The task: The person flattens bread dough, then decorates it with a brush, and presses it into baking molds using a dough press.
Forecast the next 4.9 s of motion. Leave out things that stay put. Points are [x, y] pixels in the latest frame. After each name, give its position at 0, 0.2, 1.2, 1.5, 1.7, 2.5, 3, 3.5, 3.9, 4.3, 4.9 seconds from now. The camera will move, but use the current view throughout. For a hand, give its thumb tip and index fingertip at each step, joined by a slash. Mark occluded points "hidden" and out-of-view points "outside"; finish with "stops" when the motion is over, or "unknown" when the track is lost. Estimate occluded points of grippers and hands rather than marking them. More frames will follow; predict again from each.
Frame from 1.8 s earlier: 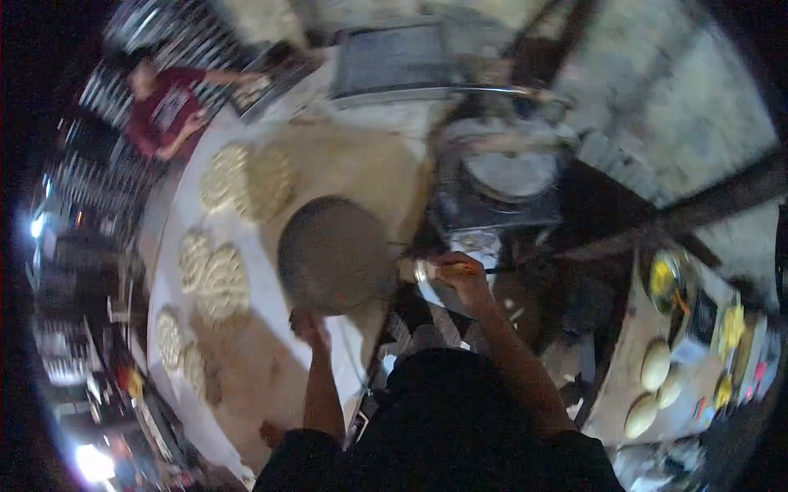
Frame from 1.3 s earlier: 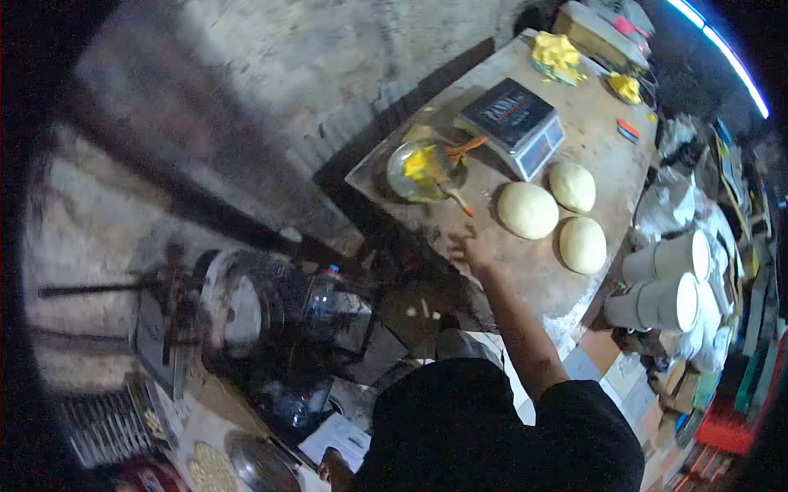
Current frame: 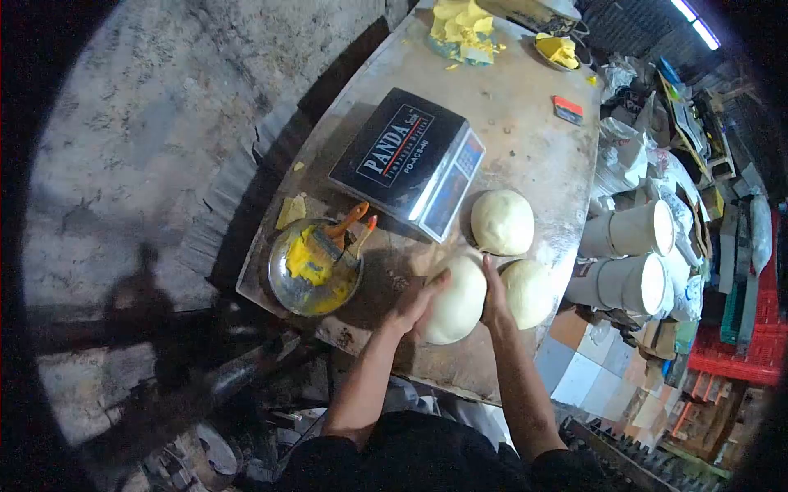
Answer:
large ball of bread dough: [452, 299] [526, 352] outside [633, 482] [508, 356] [454, 344] [466, 367] [465, 396] [416, 488] outside outside
left hand: [451, 275]/[450, 274] [521, 384]/[506, 327] outside outside/[666, 484] [473, 405]/[474, 396] [447, 332]/[441, 322] [435, 360]/[423, 352] [450, 386]/[453, 376] outside outside outside
right hand: [487, 257]/[467, 257] [564, 369]/[544, 334] outside/[605, 485] [673, 480]/[682, 468] [498, 429]/[489, 420] [460, 332]/[457, 318] [520, 347]/[511, 340] [488, 378]/[463, 383] [406, 479]/[396, 479] outside outside

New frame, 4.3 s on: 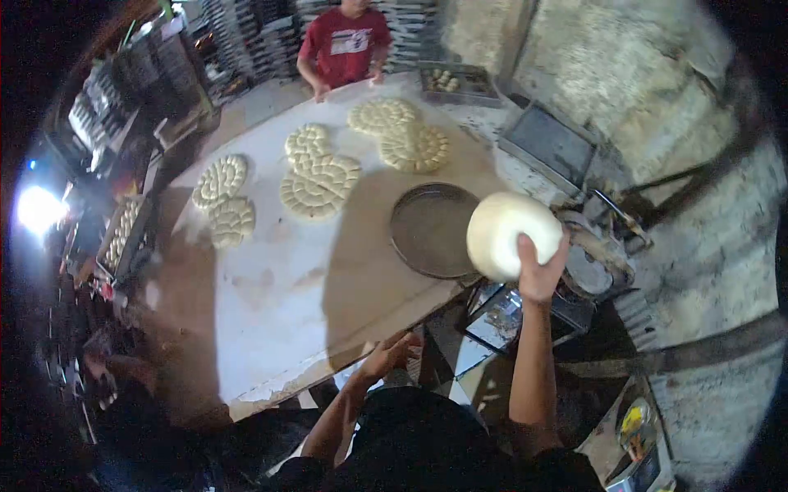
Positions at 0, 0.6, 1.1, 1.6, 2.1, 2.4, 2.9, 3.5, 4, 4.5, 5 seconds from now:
wooden pastry brush with orange tip: hidden hidden hidden hidden hidden hidden hidden [628, 451] [638, 443] [617, 362] [455, 233]
large ball of bread dough: [511, 236] [448, 211] [443, 212] [434, 220] [437, 216] [441, 220] [444, 224] [438, 229] [438, 229] [438, 229] [431, 224]
left hand: [408, 336]/[418, 339] [411, 240]/[406, 237] [450, 232]/[438, 212] [445, 231]/[433, 215] [435, 224]/[429, 209] [436, 226]/[430, 206] [454, 231]/[447, 212] [574, 381]/[569, 375] [532, 350]/[523, 348] [459, 269]/[463, 257] [443, 254]/[434, 237]
right hand: [521, 240]/[534, 222] [462, 234]/[468, 221] [441, 218]/[443, 201] [436, 233]/[434, 212] [439, 219]/[433, 206] [436, 213]/[437, 195] [558, 369]/[555, 371] [631, 456]/[640, 453] [623, 453]/[629, 449] [620, 379]/[613, 372] [466, 248]/[462, 237]

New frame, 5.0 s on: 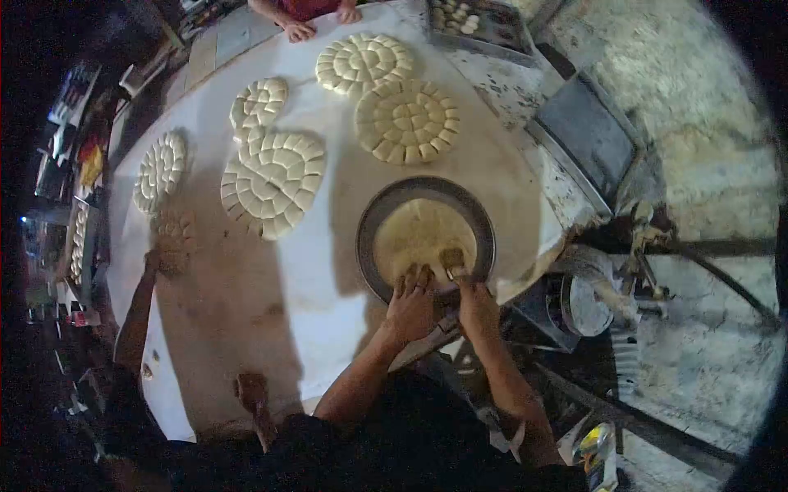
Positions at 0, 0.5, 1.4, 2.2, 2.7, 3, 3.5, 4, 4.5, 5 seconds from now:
round dark metal pan: [426, 244] [426, 244] [426, 244] [426, 244] [426, 244] [429, 256] [508, 347] [516, 361] [552, 316] [545, 301]
wooden pastry brush with orange tip: [457, 269] [418, 211] [498, 349] [599, 456] hidden hidden hidden hidden hidden hidden
large ball of bread dough: [426, 245] [421, 239] [423, 247] [423, 247] [423, 247] [423, 247] [503, 347] [511, 360] [544, 322] hidden
short metal dough press handle: [643, 246] [643, 246] [643, 246] [643, 246] [643, 246] [643, 246] [643, 246] [643, 246] [636, 252] [625, 261]
left hand: [438, 305]/[428, 276] [436, 322]/[431, 290] [485, 417]/[489, 405] [469, 391]/[462, 389] [415, 378]/[416, 371] [415, 356]/[428, 357] [477, 356]/[473, 349] [509, 347]/[500, 342] [661, 288]/[659, 270] [644, 285]/[636, 262]
right hand: [468, 296]/[465, 278] [428, 239]/[431, 215] [502, 353]/[499, 341] [565, 440]/[559, 432] [495, 321]/[484, 318] [494, 313]/[476, 313] [525, 393]/[515, 386] [514, 401]/[512, 404] [551, 345]/[539, 336] [560, 329]/[559, 330]

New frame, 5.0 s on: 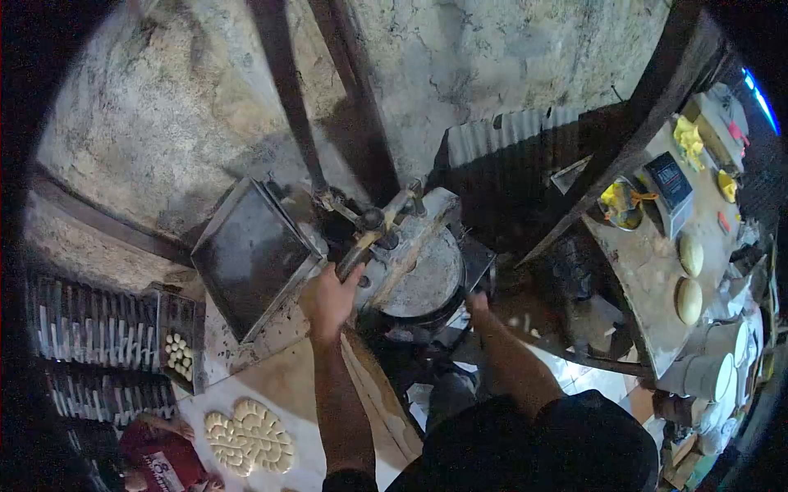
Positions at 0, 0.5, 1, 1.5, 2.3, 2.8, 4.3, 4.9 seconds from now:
long metal dough press lever: [288, 86] [322, 102] [442, 271] [486, 277] [462, 300] [483, 294] [473, 286] [494, 313]
short metal dough press handle: [353, 256] [347, 258] [358, 276] [368, 269] [355, 264] [367, 301] [359, 261] [350, 261]
left hand: [363, 267]/[340, 273] [361, 274]/[337, 274] [363, 277]/[346, 276] [371, 286]/[357, 290] [350, 271]/[334, 268] [547, 319]/[547, 322] [345, 244]/[344, 271] [338, 264]/[328, 266]
right hand: [459, 289]/[464, 282] outside [577, 381]/[569, 374] [561, 344]/[566, 344] [540, 366]/[546, 365] [554, 361]/[562, 356] [539, 358]/[541, 345] [545, 367]/[551, 364]

